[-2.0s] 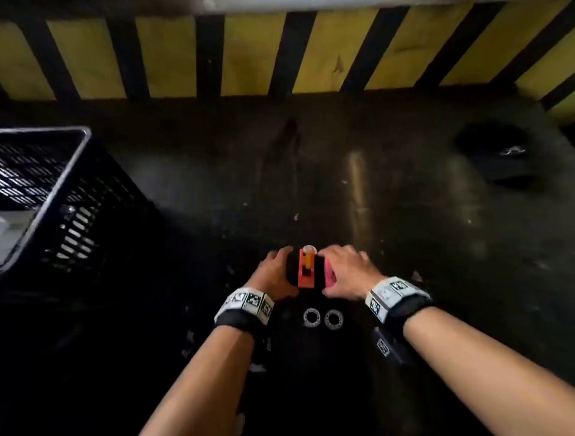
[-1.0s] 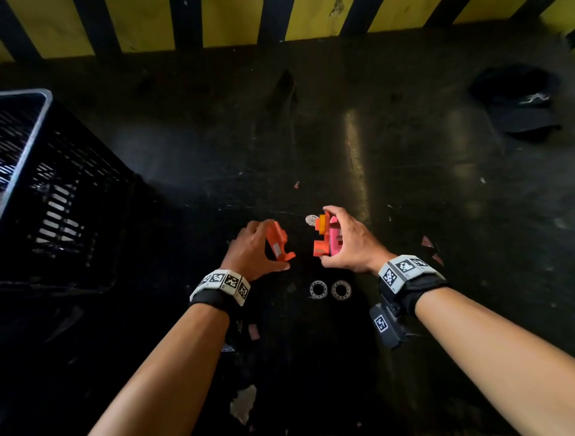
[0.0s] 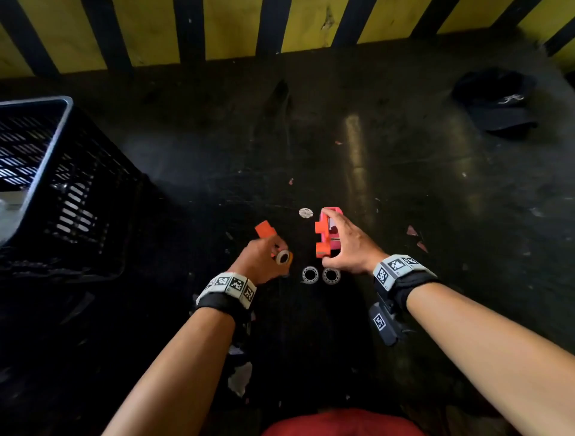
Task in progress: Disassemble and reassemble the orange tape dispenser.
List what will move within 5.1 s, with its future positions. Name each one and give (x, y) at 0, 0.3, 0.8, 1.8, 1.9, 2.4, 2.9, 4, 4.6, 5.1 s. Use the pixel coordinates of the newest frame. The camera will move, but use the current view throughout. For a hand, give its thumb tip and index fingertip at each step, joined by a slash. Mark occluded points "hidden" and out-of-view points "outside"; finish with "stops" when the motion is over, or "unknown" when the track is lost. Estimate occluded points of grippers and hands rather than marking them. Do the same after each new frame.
orange tape dispenser body: (323, 237) (320, 253) (337, 266) (318, 262) (317, 259) (312, 249) (323, 233) (320, 241) (326, 245) (325, 241)
orange dispenser side cover: (266, 231) (266, 231) (266, 231) (266, 231) (267, 233) (271, 239) (306, 230) (309, 239) (311, 252) (310, 243)
yellowish bearing-like tape roll: (283, 257) (272, 279) stops
white bearing-like tape roll: (310, 275) (310, 275) (312, 273) (312, 243) (312, 239) (310, 235) (318, 220) (314, 223) (318, 225) (315, 230)
left hand: (288, 267)/(284, 252) (279, 288)/(275, 266) (314, 278)/(318, 265) (311, 231)/(312, 239) (302, 225)/(305, 234) (283, 253)/(266, 218) (309, 245)/(305, 209) (315, 220)/(311, 213) (318, 236)/(318, 236) (317, 257)/(318, 248)
right hand: (321, 261)/(324, 210) (321, 276)/(321, 224) (335, 290)/(337, 233) (316, 281)/(314, 230) (315, 279)/(315, 231) (313, 268)/(313, 226) (321, 249)/(321, 212) (315, 257)/(318, 211) (317, 261)/(322, 216) (316, 261)/(321, 219)

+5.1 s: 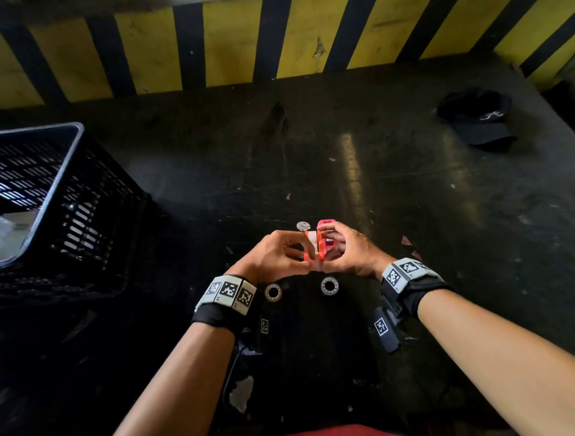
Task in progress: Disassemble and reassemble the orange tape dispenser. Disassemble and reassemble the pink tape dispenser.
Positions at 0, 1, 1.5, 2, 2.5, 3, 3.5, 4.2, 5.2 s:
orange tape dispenser body: (319, 246) (309, 248) (295, 235) stops
orange dispenser side cover: (306, 251) (298, 248) (288, 233) hidden hidden hidden hidden (298, 243) (298, 243)
white bearing-like tape roll: (312, 241) (305, 242) (290, 234) hidden hidden hidden hidden (290, 235) (290, 235)
white bearing-like tape roll: (330, 286) (330, 286) (330, 286) (330, 286) (330, 286) (330, 286) (330, 286) (330, 286) (325, 257)
white bearing-like tape roll: (329, 236) (329, 236) (328, 232) (329, 231) (328, 225) (309, 227) (310, 238) (302, 292) (302, 293)
small clear plastic spool: hidden hidden hidden hidden hidden hidden (316, 237) (331, 263) (333, 256)
left hand: (315, 267)/(315, 258) (305, 274)/(304, 223) (294, 264)/(290, 220) (309, 249)/(302, 216) (328, 238)/(325, 218) (309, 241)/(307, 222) (310, 252)/(308, 233) (303, 299)/(301, 280) (326, 255)/(325, 252)
right hand: (314, 271)/(317, 230) (323, 270)/(313, 225) (332, 264)/(332, 218) (331, 260)/(333, 218) (327, 253)/(331, 212) (326, 263)/(331, 216) (317, 243)/(317, 239) (332, 266)/(340, 263) (338, 259)/(338, 256)

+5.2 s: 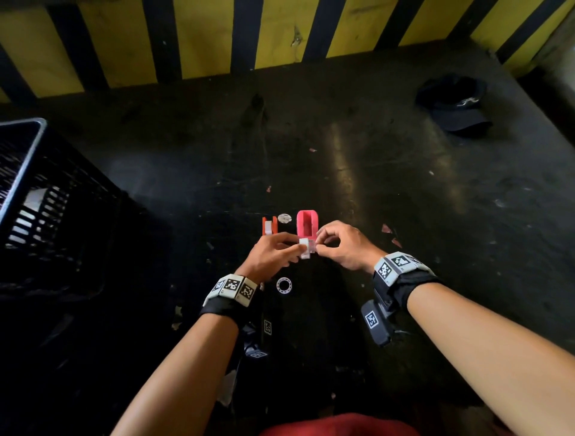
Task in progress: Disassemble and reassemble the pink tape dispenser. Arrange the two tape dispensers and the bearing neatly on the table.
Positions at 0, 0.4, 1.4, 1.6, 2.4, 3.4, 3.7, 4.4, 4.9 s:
pink tape dispenser: (307, 227) (307, 227) (307, 229) (306, 230) (298, 225) (299, 225) (296, 221) (303, 226) (302, 230)
white bearing-like tape roll: (305, 248) (307, 251) (296, 235) (296, 232) (296, 220) (298, 216) (293, 212) (301, 219) (301, 225)
left hand: (305, 246)/(304, 243) (308, 255)/(308, 242) (294, 246)/(294, 229) (293, 242)/(293, 224) (300, 233)/(295, 206) (296, 212)/(295, 212) (290, 226)/(291, 224) (278, 236)/(297, 238) (257, 280)/(256, 258)
right hand: (317, 250)/(318, 247) (310, 255)/(313, 250) (311, 259)/(311, 204) (306, 256)/(309, 211) (297, 254)/(300, 201) (299, 251)/(299, 205) (293, 246)/(295, 203) (303, 251)/(308, 203) (304, 254)/(307, 212)

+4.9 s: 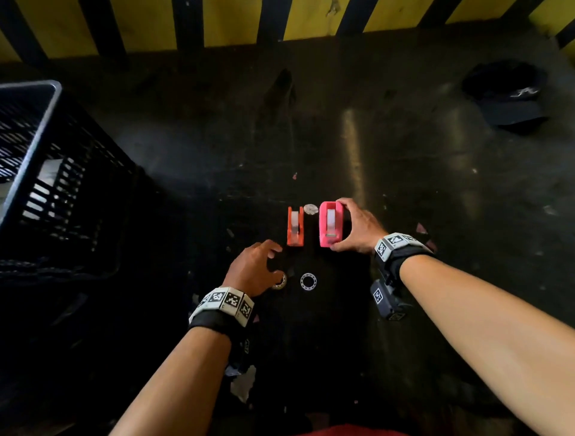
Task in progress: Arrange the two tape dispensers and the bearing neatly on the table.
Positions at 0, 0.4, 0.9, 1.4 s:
yellowish bearing-like tape roll: (279, 280) (278, 279) (273, 279) (233, 228)
white bearing-like tape roll: (308, 281) (308, 281) (306, 282) (257, 229)
left hand: (282, 274)/(280, 251) (279, 293)/(280, 263) (276, 291)/(277, 270) (238, 236)/(234, 222)
right hand: (332, 250)/(337, 204) (331, 257)/(341, 196) (304, 294)/(301, 274) (258, 232)/(256, 219)

